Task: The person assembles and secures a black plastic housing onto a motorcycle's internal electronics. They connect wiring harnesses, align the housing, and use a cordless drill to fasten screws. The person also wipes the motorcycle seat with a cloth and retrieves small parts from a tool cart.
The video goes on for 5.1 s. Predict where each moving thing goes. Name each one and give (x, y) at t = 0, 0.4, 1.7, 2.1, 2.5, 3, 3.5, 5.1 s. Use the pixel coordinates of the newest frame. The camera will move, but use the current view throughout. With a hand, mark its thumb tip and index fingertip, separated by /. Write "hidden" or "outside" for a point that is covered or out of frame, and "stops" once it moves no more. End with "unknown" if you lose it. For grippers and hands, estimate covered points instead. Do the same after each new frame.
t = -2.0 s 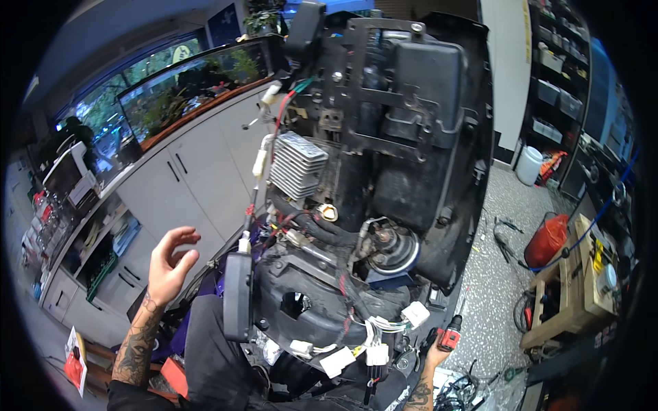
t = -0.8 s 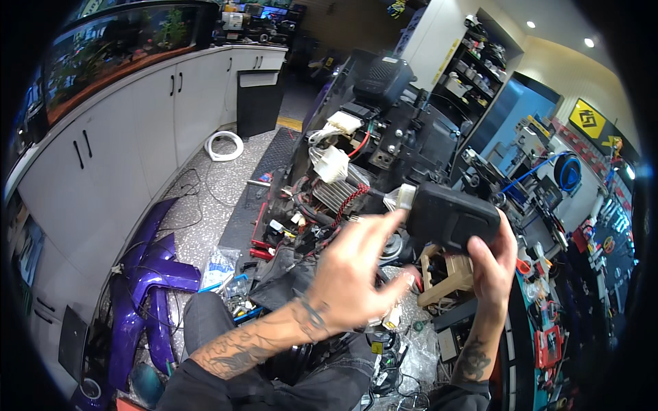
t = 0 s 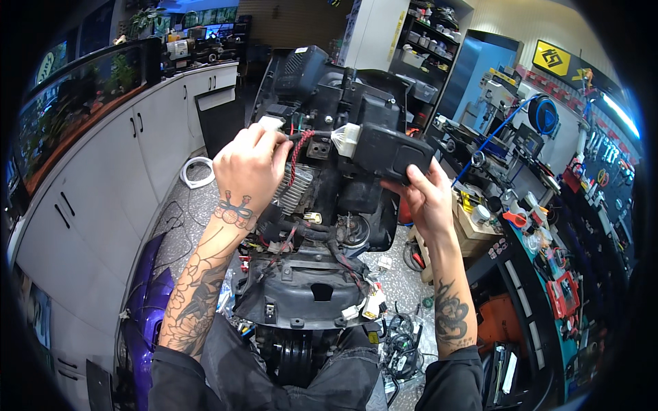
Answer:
black plastic electronics housing: (392, 154) (393, 153) (372, 141) (372, 123) (353, 113) (348, 121) (361, 78) (357, 74)
wiring harness with white connectors: (307, 135) (303, 138) (285, 158) (307, 172) (303, 165) (302, 180) (313, 152) (332, 145)
left hand: (287, 144)/(281, 143) (281, 149)/(279, 142) (272, 169)/(274, 158) (287, 182)/(303, 166) (299, 188)/(308, 176) (251, 183)/(245, 166) (275, 179)/(259, 168) (261, 165)/(256, 160)
right hand: (411, 164)/(406, 146) (409, 166)/(403, 147) (390, 148)/(398, 124) (364, 132)/(410, 87) (329, 139)/(379, 76) (328, 138)/(370, 79) (339, 94)/(386, 33) (342, 97)/(375, 29)

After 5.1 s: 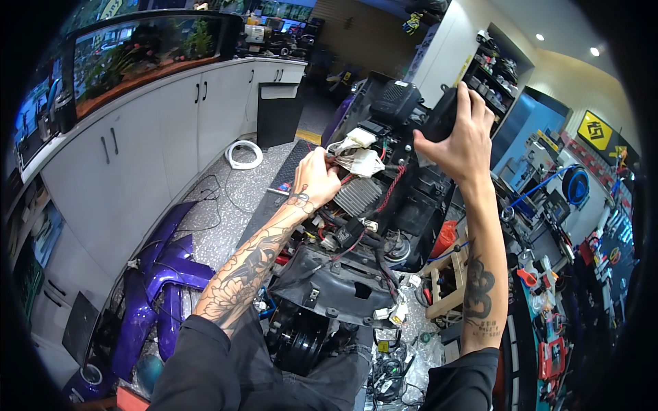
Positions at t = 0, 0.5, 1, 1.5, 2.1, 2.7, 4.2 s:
black plastic electronics housing: (440, 117) (437, 107) (442, 115) (444, 119) (443, 159) (445, 187) (427, 161)
wiring harness with white connectors: (391, 167) (379, 161) (386, 161) (393, 157) (386, 168) (403, 178) (392, 138)
left hand: (331, 167)/(327, 161) (348, 182)/(342, 174) (336, 168)/(325, 167) (369, 201)/(367, 172) (363, 199)/(369, 169) (395, 186)/(402, 169) (384, 147)/(389, 130)
right hand: (423, 132)/(463, 85) (418, 115)/(465, 72) (425, 119)/(471, 82) (428, 126)/(472, 90) (421, 162)/(480, 142) (427, 197)/(480, 179) (421, 181)/(464, 159)

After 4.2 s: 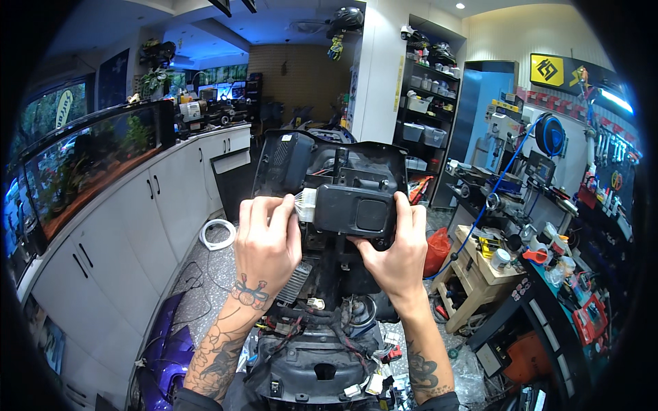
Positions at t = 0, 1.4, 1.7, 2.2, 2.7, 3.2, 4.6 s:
wiring harness with white connectors: (298, 206) (315, 213) stops
left hand: (294, 219)/(290, 199) (332, 232)/(320, 183) (331, 231)/(322, 181) (322, 230)/(322, 181) (321, 230)/(322, 181) (322, 232)/(323, 181) (321, 223)/(325, 178)
right hand: (358, 235)/(399, 191) (380, 175)/(396, 172) (383, 172)/(401, 171) (389, 173)/(403, 169) (394, 173)/(404, 167) (395, 176)/(407, 176) (394, 168)/(404, 163)

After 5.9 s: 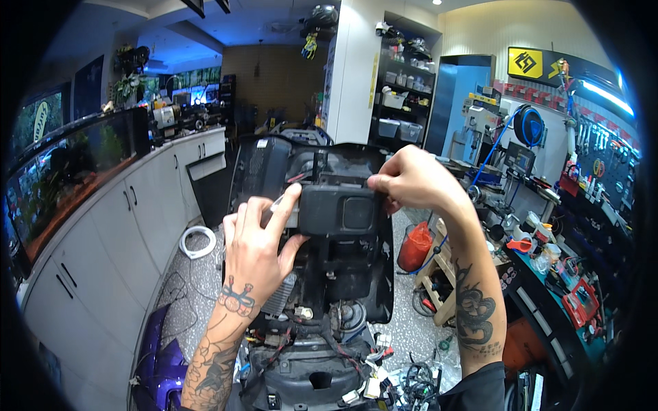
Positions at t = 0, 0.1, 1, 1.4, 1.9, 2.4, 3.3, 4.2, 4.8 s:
black plastic electronics housing: (338, 211) (339, 211) (327, 201) (325, 202) (320, 203) stops
wiring harness with white connectors: (297, 221) (297, 221) (297, 221) (256, 222) (258, 223) (258, 217) (256, 215) stops
small black relay: hidden hidden (254, 306) (291, 326) (300, 304) (310, 258) (299, 247) (304, 261) (305, 247)
small silver screw: (367, 182) (365, 181) (339, 173) (336, 174) stops
left hand: (295, 241)/(296, 187) (298, 240)/(297, 186) (241, 332)/(236, 301) (288, 347)/(282, 291) (284, 315)/(290, 284) (290, 275)/(289, 259) (290, 264)/(281, 259) (289, 239)/(283, 242) (284, 218)/(278, 229)
right hand: (374, 179)/(383, 187) (379, 169)/(387, 175) (338, 178)/(343, 177) (335, 179)/(341, 178) stops

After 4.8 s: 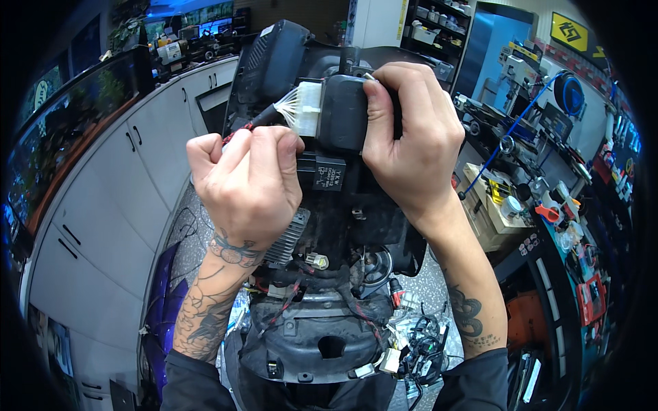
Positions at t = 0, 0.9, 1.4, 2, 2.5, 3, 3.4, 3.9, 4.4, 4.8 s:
black plastic electronics housing: (349, 113) (349, 111) (351, 112) (347, 114) (353, 113) (361, 115) (367, 106) (370, 115) (368, 119) (362, 128)
wiring harness with white connectors: (254, 123) (259, 120) (261, 121) (246, 130) (253, 131) (256, 138) (257, 133) (271, 135) (269, 132) hidden
small black relay: (324, 174) (321, 172) (316, 173) (321, 182) (346, 223) (338, 227) hidden hidden hidden hidden
small silver screw: (369, 77) (371, 68) (368, 72) (365, 80) (375, 77) (382, 73) (391, 65) (396, 75) (392, 89) (393, 88)
left hand: (295, 131)/(286, 147) (286, 126)/(279, 150) (271, 125)/(276, 149) (290, 149)/(270, 174) (304, 242)/(330, 219) (302, 246)/(316, 214) (252, 273)/(254, 253) (273, 204)/(261, 189) (288, 177)/(275, 146) (353, 172)/(353, 84)
right hand: (368, 85)/(378, 81) (370, 83)/(379, 75) (368, 79)/(378, 71) (364, 93)/(377, 86) (373, 85)/(382, 79) (385, 77)/(386, 77) (390, 70)/(392, 70) (396, 76)/(397, 74) (393, 92)/(394, 80) (389, 95)/(393, 85)

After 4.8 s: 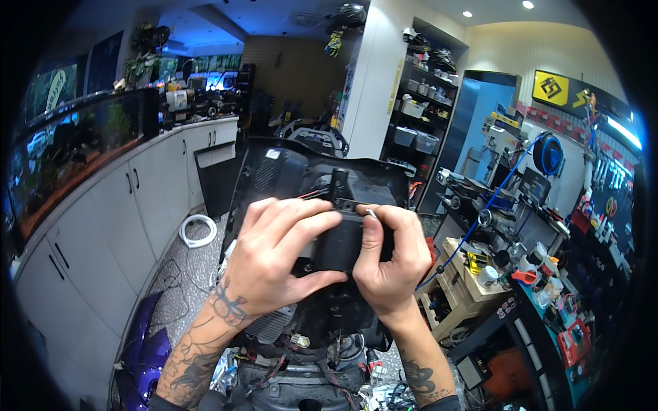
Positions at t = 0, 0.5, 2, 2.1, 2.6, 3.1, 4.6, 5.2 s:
black plastic electronics housing: (342, 247) (353, 248) (354, 244) stops
small silver screw: (370, 213) (431, 230) (401, 202) (423, 212) (375, 273) (374, 269) hidden (381, 266)
left hand: (333, 277)/(338, 215) (323, 280)/(325, 225) (324, 272)/(322, 208) (322, 269)/(322, 207) (321, 261)/(324, 202) (327, 262)/(328, 203) stops
right hand: (366, 218)/(371, 210) (426, 236)/(427, 227) (411, 208)/(415, 208) (425, 223)/(425, 223) (382, 274)/(386, 272) (376, 269)/(386, 275) stops

